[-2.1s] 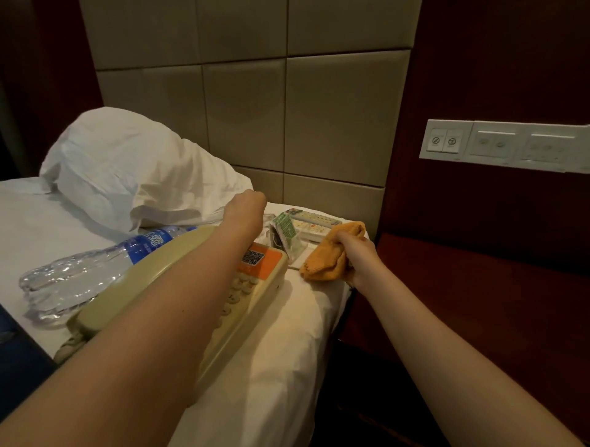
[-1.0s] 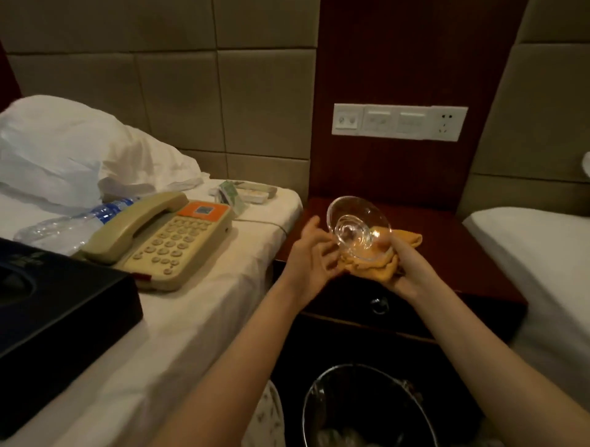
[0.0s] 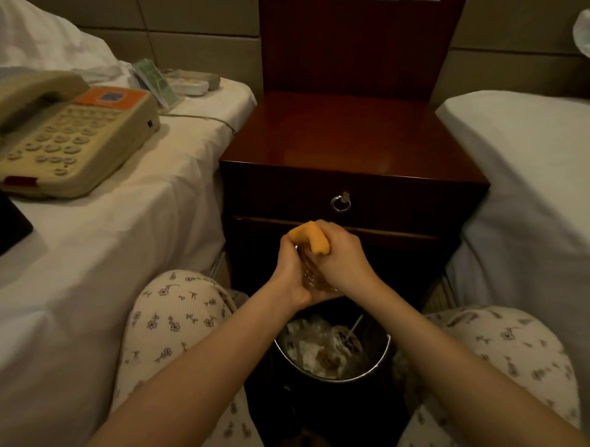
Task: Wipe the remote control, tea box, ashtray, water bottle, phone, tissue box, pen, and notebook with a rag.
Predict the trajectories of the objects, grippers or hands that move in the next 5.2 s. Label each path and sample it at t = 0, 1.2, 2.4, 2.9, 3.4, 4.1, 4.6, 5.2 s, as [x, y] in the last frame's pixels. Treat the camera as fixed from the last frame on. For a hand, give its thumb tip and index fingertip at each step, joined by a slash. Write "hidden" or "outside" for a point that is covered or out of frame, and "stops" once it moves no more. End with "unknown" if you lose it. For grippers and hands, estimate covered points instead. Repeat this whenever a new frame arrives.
orange cleaning rag: [311, 237] [341, 271] [347, 247] [359, 262] [318, 240] [347, 262] [311, 271] [331, 240]
clear glass ashtray: [314, 270] [318, 267] [326, 253] [328, 249] [320, 273] [319, 247] [306, 251] [325, 278]
left hand: [301, 232]/[337, 245] [309, 230]/[321, 248] [301, 214]/[326, 249] [306, 238]/[314, 245] [314, 252]/[323, 244] [302, 238]/[307, 237] [298, 253]/[302, 251] [318, 264]/[326, 266]
right hand: [302, 242]/[295, 231] [337, 281]/[328, 277] [323, 246]/[325, 230] [341, 231]/[343, 232] [308, 244]/[301, 232] [348, 247]/[345, 245] [305, 283]/[301, 254] [331, 248]/[324, 225]

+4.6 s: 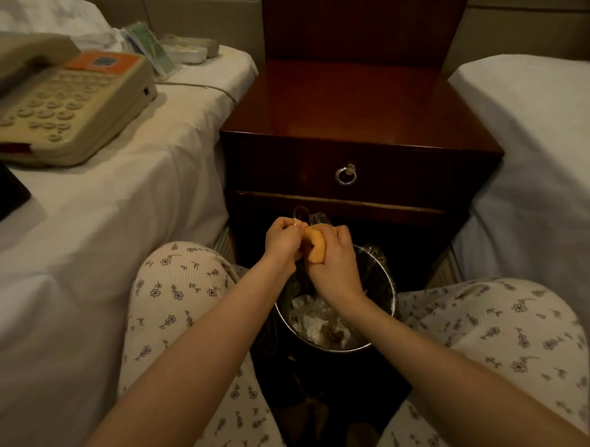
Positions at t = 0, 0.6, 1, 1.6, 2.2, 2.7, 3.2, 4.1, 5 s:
orange cleaning rag: [315, 244] [336, 214] [352, 245] [350, 236] [338, 236] [353, 221] [312, 229] [332, 219] [176, 31]
clear glass ashtray: [310, 224] [330, 251] [328, 227] [338, 214] [331, 204] [313, 210] [317, 246] [285, 182] [132, 10]
left hand: [301, 227]/[306, 225] [322, 237]/[330, 239] [310, 222]/[317, 218] [323, 225]/[333, 213] [304, 179]/[300, 174] [272, 189]/[312, 198] [292, 206]/[328, 222] [247, 156]/[278, 168] outside
right hand: [309, 256]/[305, 227] [336, 221]/[329, 198] [347, 230]/[341, 230] [349, 225]/[343, 219] [339, 205]/[332, 204] [351, 183]/[356, 189] [302, 239]/[292, 216] [316, 178]/[319, 187] outside

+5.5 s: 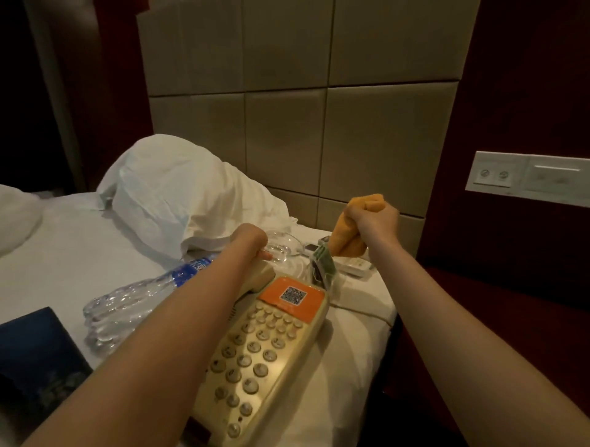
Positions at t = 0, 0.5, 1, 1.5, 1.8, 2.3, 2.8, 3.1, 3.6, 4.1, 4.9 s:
orange cleaning rag: [351, 228] [338, 228] [272, 239] [289, 242] [325, 239] [523, 352] outside outside outside outside outside
clear glass ashtray: [301, 246] [282, 246] stops
water bottle with blue label: [143, 297] [143, 297] [176, 283] [156, 248] [230, 263] outside outside outside outside outside outside
right hand: [351, 209]/[357, 206] [338, 208]/[353, 207] [267, 221]/[275, 216] [286, 216]/[301, 216] [326, 206]/[330, 216] [549, 311]/[514, 322] outside outside outside outside outside

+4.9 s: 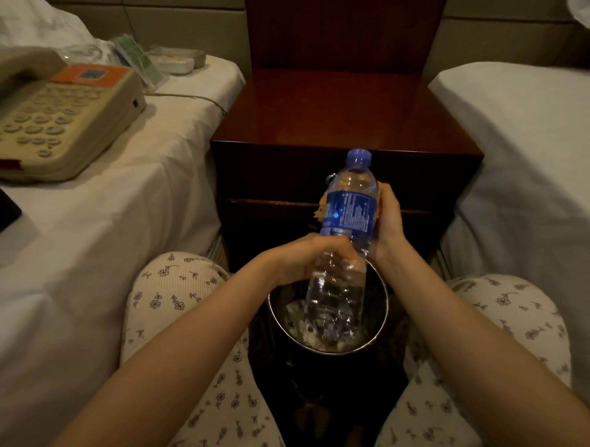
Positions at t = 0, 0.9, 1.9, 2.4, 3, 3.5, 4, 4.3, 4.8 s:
orange cleaning rag: [324, 210] [342, 217] [345, 219] [310, 239] [308, 233] [316, 248] [325, 255] [345, 237] [335, 241]
water bottle with blue label: [345, 244] [301, 218] [314, 218] [287, 210] [278, 205] [300, 219] [302, 196] [312, 206] [276, 198]
left hand: [362, 260]/[360, 257] [328, 209]/[312, 191] [333, 200]/[332, 182] [305, 184]/[284, 175] [283, 171]/[272, 171] [280, 170]/[292, 167] [322, 192]/[296, 162] [335, 210]/[309, 166] [310, 188]/[282, 159]
right hand: [369, 181]/[348, 190] [324, 220]/[325, 197] [336, 191]/[318, 200] [294, 254]/[301, 216] [291, 250]/[292, 222] [318, 234]/[311, 238] [325, 247]/[303, 246] [339, 231]/[324, 236] [328, 232]/[323, 230]

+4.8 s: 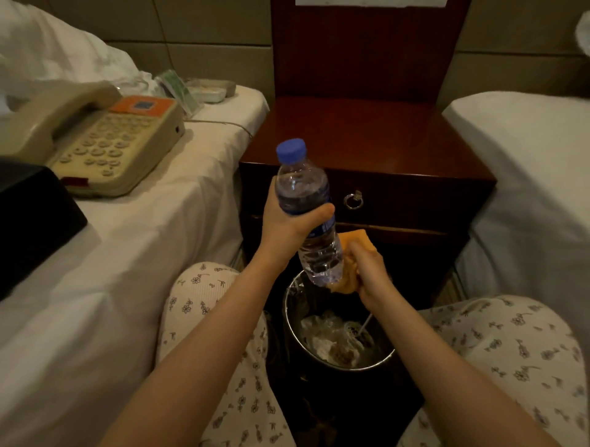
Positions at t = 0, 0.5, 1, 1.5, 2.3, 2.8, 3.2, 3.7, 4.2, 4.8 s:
orange cleaning rag: [352, 258] [328, 200] [280, 109] [128, 56] [93, 85] [164, 105] [168, 127] [218, 107] [334, 141] [362, 149]
water bottle with blue label: [310, 217] [293, 188] [226, 88] [35, 24] outside outside stops
beige corded telephone: [100, 138] [100, 138] [100, 138] [100, 138] [100, 138] [100, 138] [104, 146] [159, 132] [285, 169] [322, 179]
left hand: [332, 208]/[306, 181] [320, 152]/[291, 141] [267, 50]/[251, 72] [97, 38]/[79, 48] [11, 149]/outside [47, 94]/[43, 110] [42, 87]/[30, 116] [88, 75]/[95, 123] [236, 123]/[243, 168] [255, 169]/[266, 178]
right hand: [346, 249]/[340, 247] [290, 216]/[294, 189] [228, 87]/[233, 95] [81, 13]/[87, 40] [80, 56]/[100, 62] [164, 89]/[167, 92] [170, 113]/[170, 128] [223, 95]/[230, 102] [342, 129]/[342, 144] [371, 132]/[369, 144]

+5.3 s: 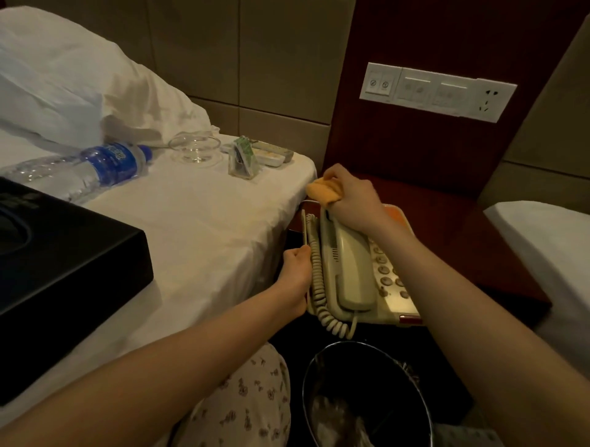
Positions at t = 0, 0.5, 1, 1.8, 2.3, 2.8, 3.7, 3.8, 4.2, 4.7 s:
orange cleaning rag: [324, 191] [355, 267] [313, 231] [326, 281] [319, 291] [294, 214] [318, 279] [326, 291] [395, 295] [405, 298]
beige corded telephone: [361, 267] [362, 258] [366, 266] [366, 257] [363, 259] [360, 269] [375, 259] [375, 257] [364, 257] [357, 260]
left hand: [304, 245]/[315, 252] [307, 246]/[329, 252] [311, 251]/[336, 253] [298, 225]/[331, 249] [293, 225]/[329, 249] [292, 226]/[327, 254] [293, 220]/[328, 247] [299, 220]/[327, 250] [317, 246]/[328, 247] [303, 244]/[301, 238]
right hand: [322, 200]/[323, 175] [354, 293]/[339, 256] [315, 225]/[305, 215] [325, 284]/[305, 267] [316, 293]/[287, 285] [291, 210]/[287, 211] [309, 292]/[292, 275] [317, 318]/[296, 287] [387, 291]/[397, 270] [401, 303]/[404, 277]

